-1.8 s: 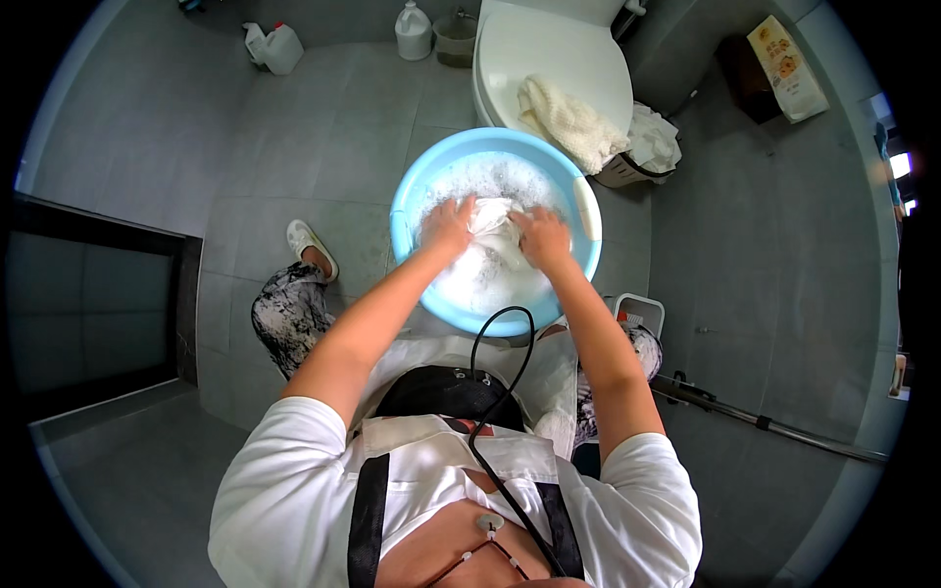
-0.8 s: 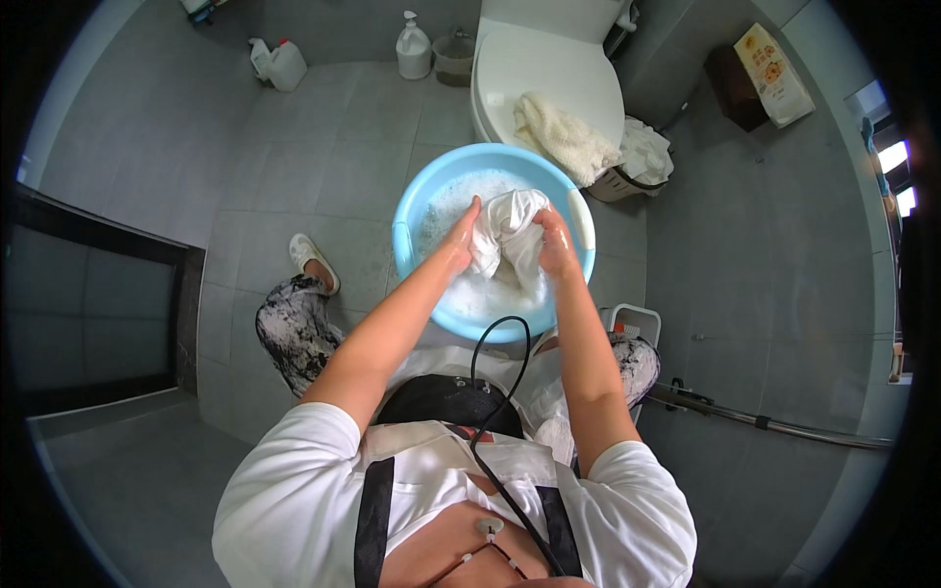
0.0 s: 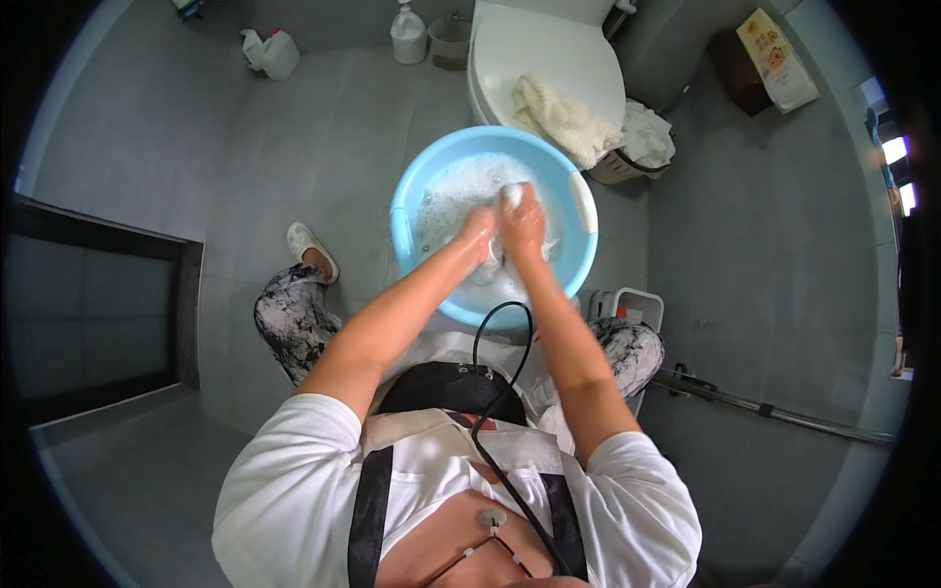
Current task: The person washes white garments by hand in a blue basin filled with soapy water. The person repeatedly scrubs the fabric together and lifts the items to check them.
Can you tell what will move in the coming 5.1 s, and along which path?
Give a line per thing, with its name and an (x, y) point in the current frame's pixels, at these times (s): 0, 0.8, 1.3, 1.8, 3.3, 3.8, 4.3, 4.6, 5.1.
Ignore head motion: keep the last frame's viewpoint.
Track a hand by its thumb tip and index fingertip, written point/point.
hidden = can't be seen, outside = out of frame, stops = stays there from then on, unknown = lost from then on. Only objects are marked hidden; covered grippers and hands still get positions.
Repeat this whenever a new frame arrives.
white garment: (501, 223) (496, 211) (497, 206) (501, 198) (493, 204) (500, 212) (501, 227) (505, 228) (483, 208)
left hand: (496, 203)/(506, 208) (470, 234)/(475, 223) (452, 166)/(456, 157) (467, 183)/(469, 166) (461, 159)/(481, 165) (493, 176)/(504, 182) (465, 210)/(459, 198) (482, 223)/(479, 203) (456, 184)/(464, 166)
right hand: (499, 199)/(510, 193) (508, 245)/(518, 215) (557, 182)/(552, 182) (534, 190)/(536, 178) (512, 198)/(524, 177) (517, 185)/(523, 188) (535, 243)/(551, 241) (529, 239)/(541, 240) (511, 239)/(516, 233)

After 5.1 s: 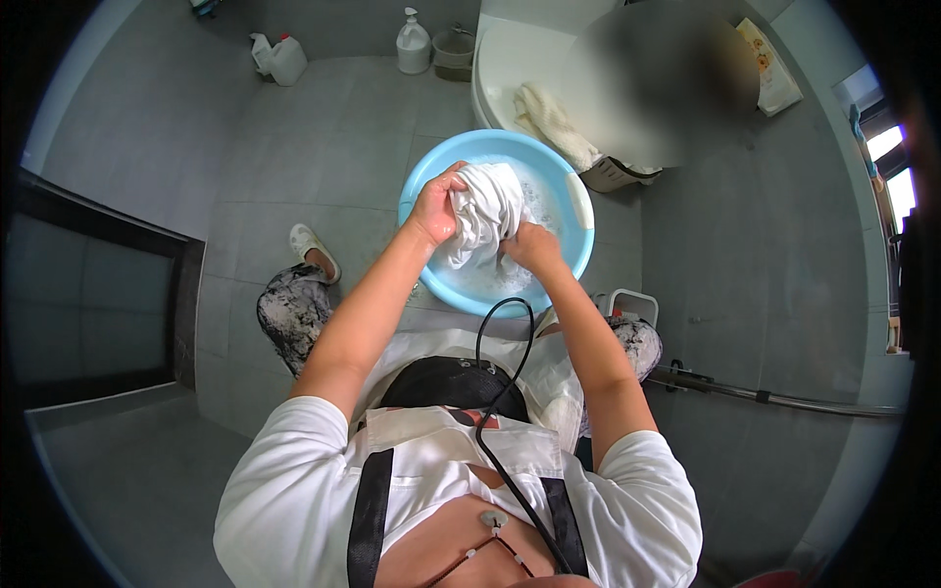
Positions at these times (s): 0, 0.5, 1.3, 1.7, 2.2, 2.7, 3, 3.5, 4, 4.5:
white garment: (484, 207) (496, 181) (486, 218) (493, 234) (507, 199) (492, 200) (496, 210) (497, 215) (488, 209) (491, 221)
left hand: (459, 182)/(467, 165) (417, 168)/(420, 155) (470, 237)/(463, 220) (479, 231)/(473, 216) (481, 227)/(476, 204) (458, 160)/(493, 170) (487, 185)/(497, 189) (490, 190)/(501, 195) (456, 193)/(451, 189) (464, 241)/(467, 196)
right hand: (510, 238)/(515, 233) (575, 146)/(565, 152) (499, 241)/(509, 213) (508, 242)/(514, 230) (532, 200)/(530, 175) (489, 230)/(498, 186) (486, 228)/(495, 208) (501, 198)/(507, 190) (553, 210)/(538, 193) (508, 240)/(518, 201)

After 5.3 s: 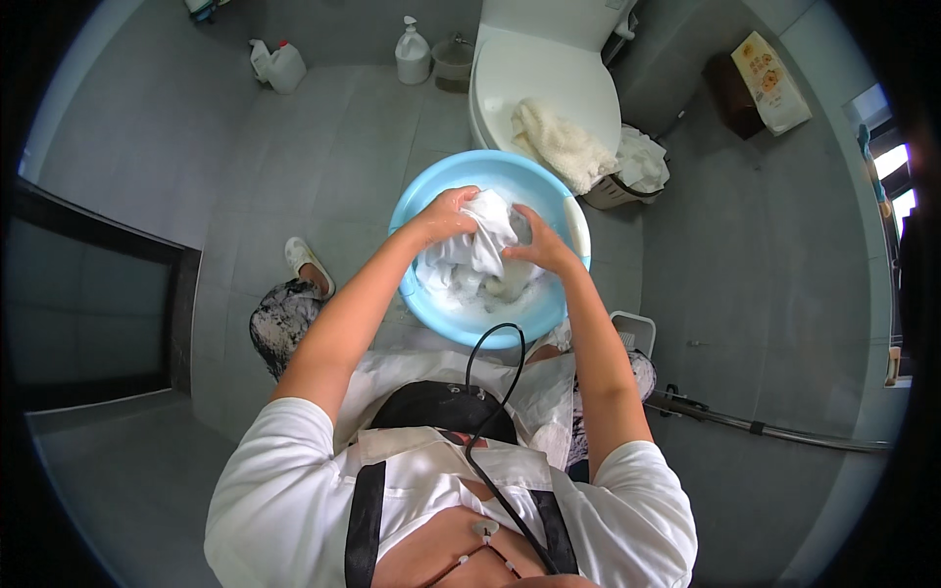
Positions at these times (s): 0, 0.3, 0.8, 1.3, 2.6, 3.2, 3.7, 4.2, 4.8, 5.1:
white garment: (479, 237) (486, 228) (494, 235) (499, 233) (494, 251) (498, 244) (499, 232) (500, 226) (485, 242) (486, 239)
left hand: (474, 228)/(489, 208) (468, 222)/(480, 198) (460, 206)/(468, 198) (481, 210)/(497, 210) (467, 263)/(478, 233) (476, 252)/(463, 208) (457, 209)/(467, 199) (485, 193)/(495, 198) (470, 208)/(474, 213) (454, 223)/(473, 230)
right hand: (507, 249)/(516, 212) (524, 227)/(517, 207) (541, 207)/(540, 208) (503, 212)/(516, 201) (508, 275)/(507, 248) (515, 250)/(521, 234) (521, 226)/(524, 203) (472, 242)/(482, 235) (531, 200)/(531, 201) (526, 236)/(524, 239)

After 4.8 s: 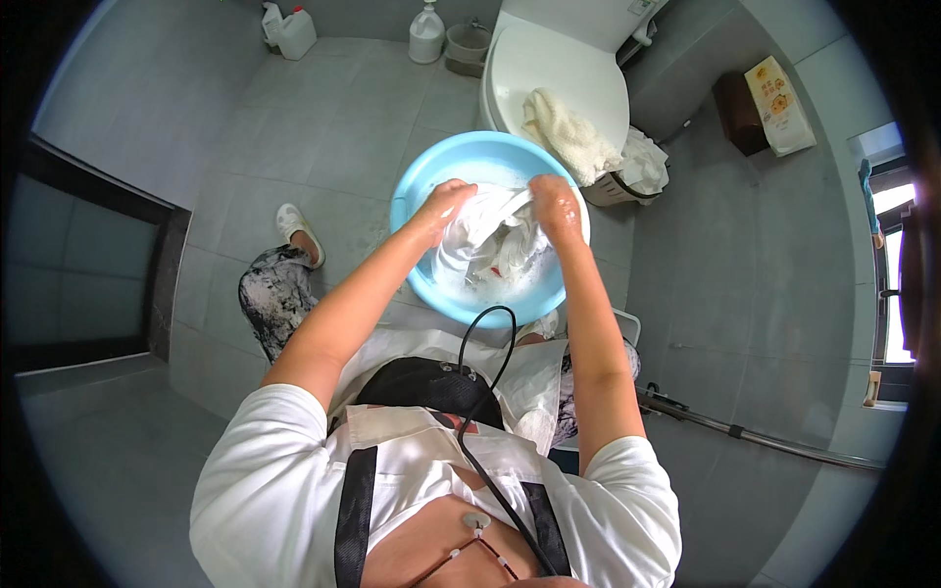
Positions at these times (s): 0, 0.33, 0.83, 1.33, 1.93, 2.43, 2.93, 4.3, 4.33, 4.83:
white garment: (487, 222) (487, 219) (499, 216) (500, 216) (511, 213) (493, 225) (496, 239) (492, 216) (494, 217) (495, 209)
left hand: (475, 186)/(478, 192) (457, 200)/(474, 209) (438, 207)/(445, 207) (455, 224)/(447, 193) (456, 199)/(455, 179) (478, 216)/(458, 197) (470, 214)/(453, 198) (481, 192)/(502, 196) (483, 197)/(504, 199) (466, 205)/(462, 173)
right hand: (536, 185)/(536, 187) (526, 220)/(524, 223) (470, 246)/(495, 210) (536, 204)/(527, 192) (559, 211)/(553, 188) (512, 240)/(523, 218) (524, 237)/(529, 226) (498, 204)/(507, 193) (506, 199)/(513, 192) (530, 227)/(528, 204)

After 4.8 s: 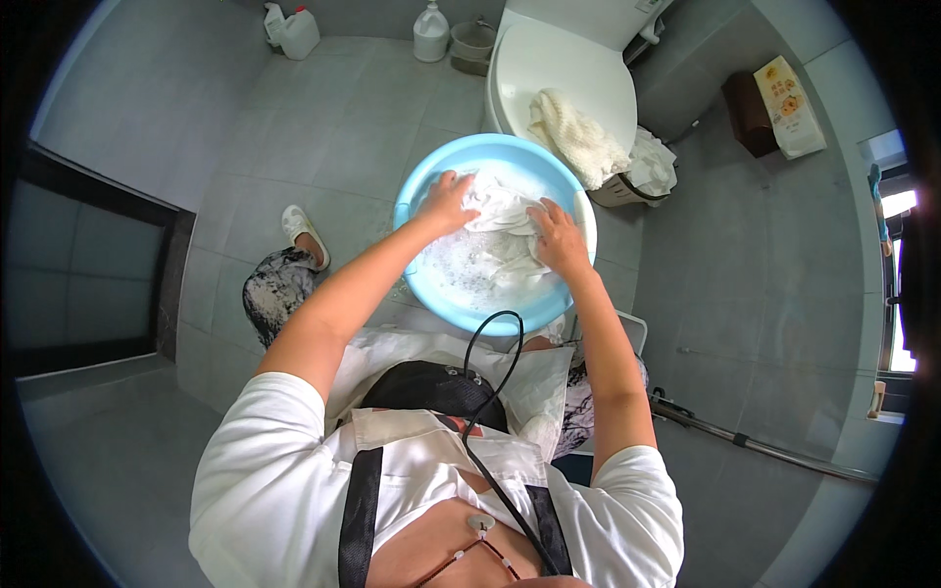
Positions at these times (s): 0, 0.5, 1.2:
white garment: (501, 213) (492, 259) (504, 203)
left hand: (472, 209)/(467, 176) (466, 234)/(468, 222) (468, 172)/(484, 178)
right hand: (536, 232)/(534, 209) (516, 262)/(519, 253) (529, 226)/(542, 191)

